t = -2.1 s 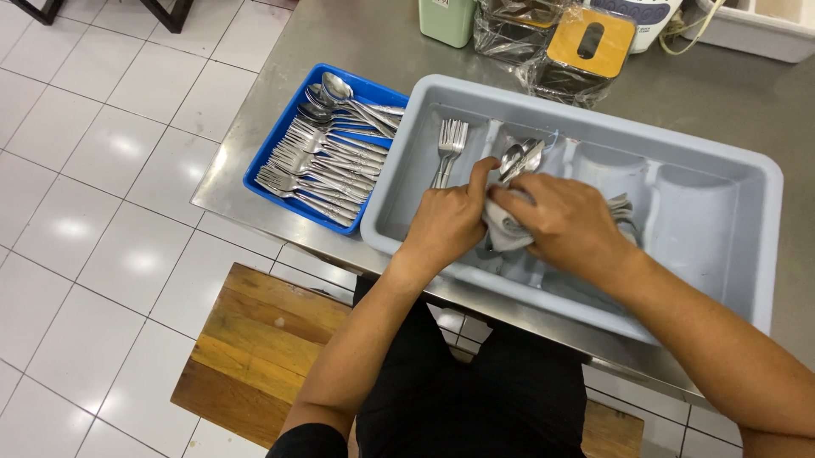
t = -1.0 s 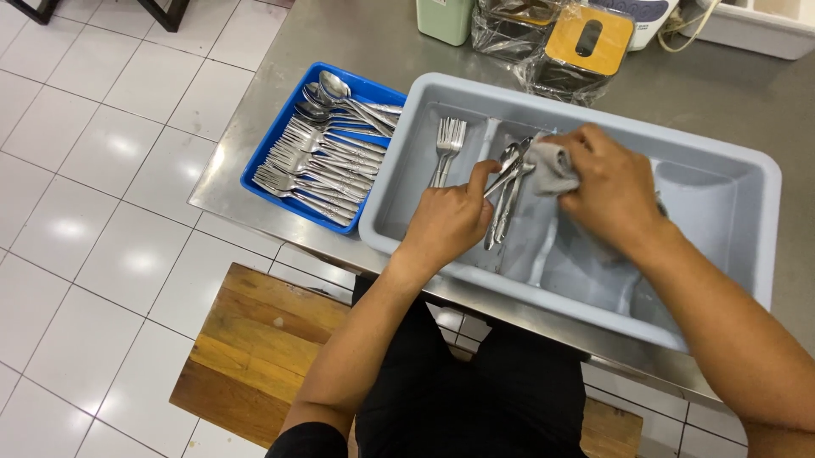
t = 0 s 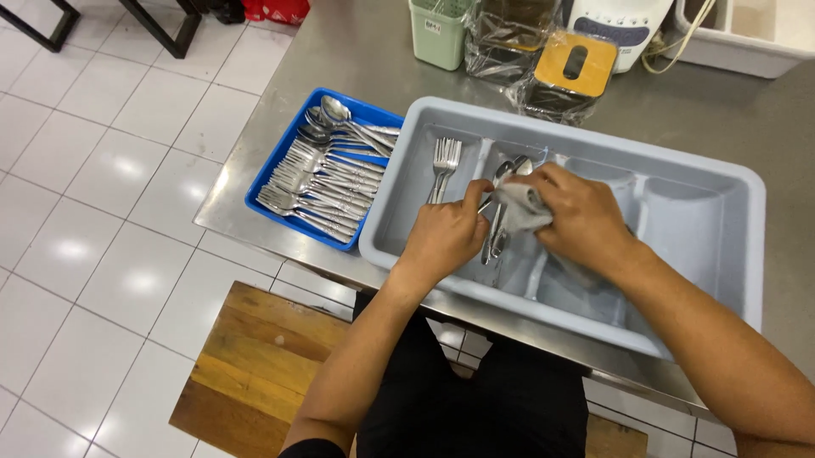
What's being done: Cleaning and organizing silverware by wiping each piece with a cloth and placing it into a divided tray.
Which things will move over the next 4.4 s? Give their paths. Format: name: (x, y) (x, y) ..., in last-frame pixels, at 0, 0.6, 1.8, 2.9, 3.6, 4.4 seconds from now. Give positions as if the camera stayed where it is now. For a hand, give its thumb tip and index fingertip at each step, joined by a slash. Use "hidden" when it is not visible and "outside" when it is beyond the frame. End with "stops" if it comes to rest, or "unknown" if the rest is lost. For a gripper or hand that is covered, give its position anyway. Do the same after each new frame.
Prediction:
gray cloth: (523, 209) (535, 194) (587, 184) (509, 221) (503, 227) (529, 195)
steel fork: (486, 202) (492, 201) (488, 199) (503, 186) (503, 183) (495, 196)
left hand: (474, 218)/(486, 190) (474, 221)/(483, 199) (483, 201)/(483, 200) (482, 223)/(479, 207) (469, 220)/(486, 173) (471, 219)/(485, 174)
right hand: (538, 222)/(519, 187) (546, 211)/(540, 177) (592, 176)/(581, 138) (523, 231)/(506, 194) (524, 234)/(497, 198) (549, 216)/(528, 170)

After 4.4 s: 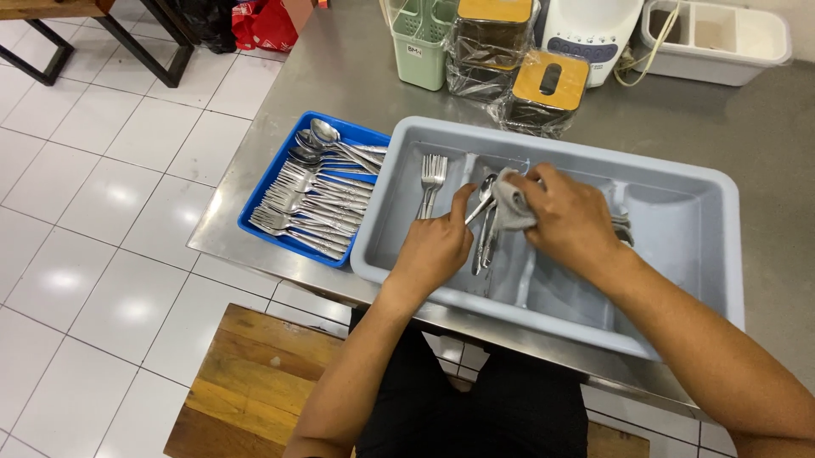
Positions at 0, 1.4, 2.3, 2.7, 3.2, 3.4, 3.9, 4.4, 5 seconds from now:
gray cloth: (513, 205) (508, 214) (536, 188) (505, 222) (494, 238) (508, 219) (489, 243) (515, 204) (520, 200)
right hand: (533, 224)/(510, 182) (527, 235)/(502, 191) (542, 208)/(527, 172) (521, 232)/(494, 200) (509, 245)/(480, 214) (527, 231)/(498, 195) (508, 252)/(477, 218) (533, 222)/(513, 181) (538, 219)/(520, 176)

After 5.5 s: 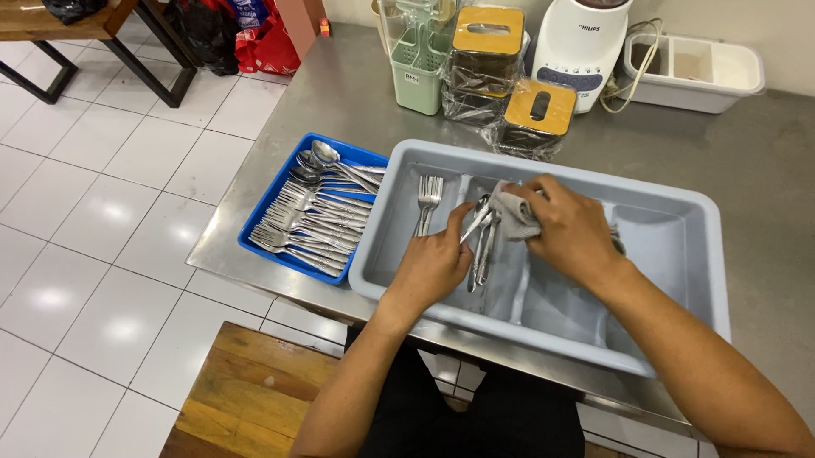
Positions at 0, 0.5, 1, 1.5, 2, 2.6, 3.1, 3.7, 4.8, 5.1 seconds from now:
gray cloth: (516, 216) (503, 230) (501, 232) (500, 236) (556, 187) (563, 206) (546, 214) (509, 227) (508, 224) (498, 235)
steel fork: (474, 225) (473, 225) (471, 227) (475, 223) (488, 221) (455, 216) (462, 201) (472, 218) (468, 220) (465, 222)
left hand: (459, 250)/(469, 206) (460, 249)/(468, 206) (462, 250)/(468, 206) (466, 250)/(470, 205) (477, 238)/(480, 228) (460, 225)/(475, 213) (445, 221)/(448, 191) (461, 225)/(466, 232) stops
right hand: (535, 234)/(513, 193) (526, 245)/(496, 207) (521, 248)/(493, 207) (520, 250)/(490, 215) (568, 205)/(551, 159) (560, 173)/(561, 157) (537, 203)/(532, 177) (517, 232)/(501, 201) (520, 232)/(504, 201) (511, 243)/(493, 213)

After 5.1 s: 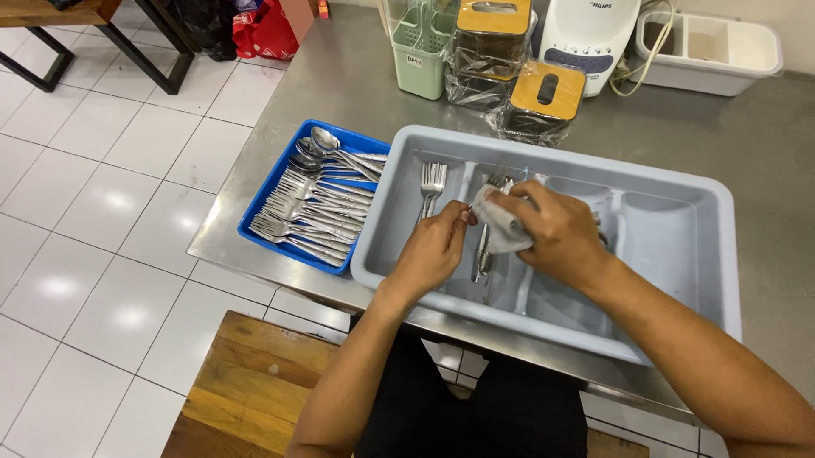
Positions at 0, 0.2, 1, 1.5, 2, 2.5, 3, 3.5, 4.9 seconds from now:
gray cloth: (503, 223) (535, 194) (508, 223) (521, 210) (509, 219) (504, 223) (506, 219) (512, 212) (499, 224)
right hand: (516, 231)/(498, 201) (535, 201)/(527, 171) (520, 232)/(506, 204) (530, 223)/(515, 192) (522, 237)/(509, 203) (520, 237)/(506, 206) (522, 235)/(507, 201) (525, 229)/(516, 198) (515, 240)/(496, 203)

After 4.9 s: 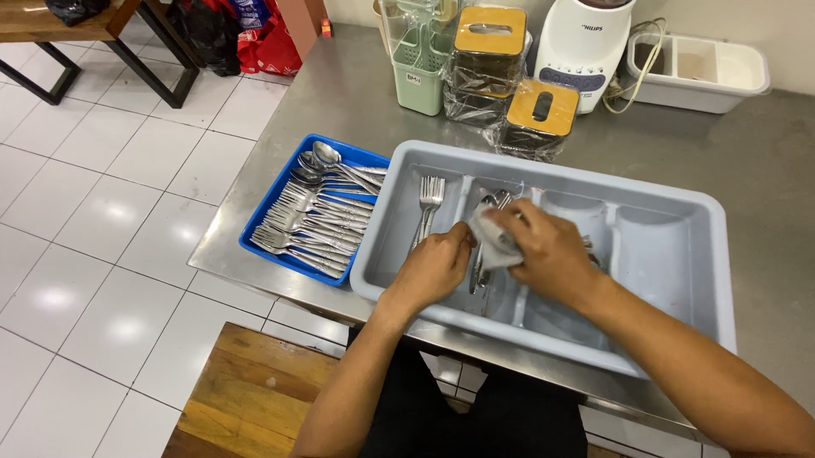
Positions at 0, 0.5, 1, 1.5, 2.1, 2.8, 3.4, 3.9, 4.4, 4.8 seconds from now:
gray cloth: (495, 238) (526, 212) (562, 212) (558, 204) (490, 238) (519, 208) (525, 204) (516, 209) (517, 209) (503, 223)
right hand: (511, 253)/(493, 217) (530, 229)/(517, 192) (564, 192)/(564, 169) (549, 192)/(552, 168) (505, 247)/(486, 214) (530, 226)/(523, 191) (535, 218)/(527, 183) (527, 222)/(518, 188) (532, 226)/(520, 187) (521, 238)/(504, 203)

